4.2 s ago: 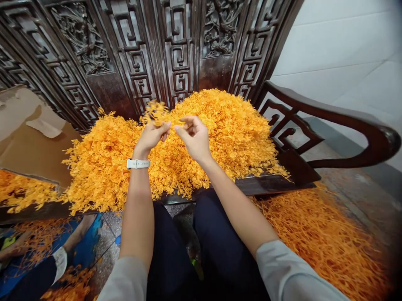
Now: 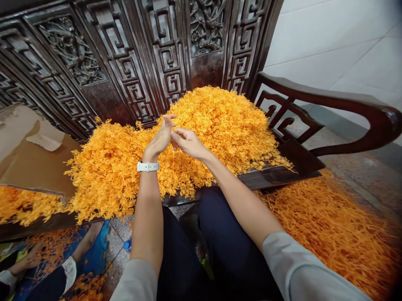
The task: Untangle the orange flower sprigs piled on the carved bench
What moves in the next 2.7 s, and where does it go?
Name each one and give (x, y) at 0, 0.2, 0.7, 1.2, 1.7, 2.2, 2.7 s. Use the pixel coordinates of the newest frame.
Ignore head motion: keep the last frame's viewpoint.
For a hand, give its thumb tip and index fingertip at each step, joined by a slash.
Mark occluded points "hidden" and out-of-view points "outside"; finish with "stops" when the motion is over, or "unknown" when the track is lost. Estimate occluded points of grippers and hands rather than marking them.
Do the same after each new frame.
small orange flower sprig: (173, 134) (174, 138) (188, 134) (186, 134) (177, 132) (192, 134) (176, 144)
left hand: (166, 116)/(178, 117) (160, 114)/(177, 119) (177, 128)/(171, 122) (183, 129)/(174, 121) (188, 137)/(182, 121) (197, 137)/(191, 141) (177, 139)/(172, 144)
right hand: (168, 133)/(172, 141) (164, 143)/(172, 141) (187, 123)/(185, 119) (183, 118)/(183, 125) (174, 131)/(173, 128) (189, 116)/(194, 128) (169, 123)/(176, 130)

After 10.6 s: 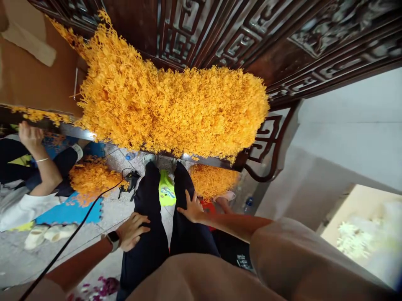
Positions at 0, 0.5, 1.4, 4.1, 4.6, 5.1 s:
left hand: (139, 236)/(149, 231) (146, 235)/(154, 229) (157, 202)/(147, 197) unknown
right hand: (179, 209)/(187, 191) (180, 207)/(185, 196) (182, 205)/(184, 200) unknown

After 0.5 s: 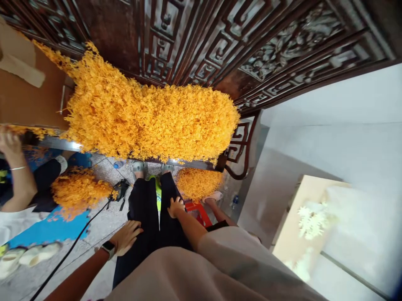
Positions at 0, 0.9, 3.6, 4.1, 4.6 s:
left hand: (136, 238)/(144, 232) (147, 206)/(137, 203) unknown

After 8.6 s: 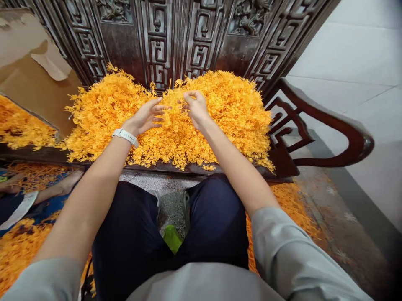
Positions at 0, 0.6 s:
branched orange flower sprig: (175, 97) (176, 85)
left hand: (159, 98)/(163, 103) (179, 92)/(177, 101)

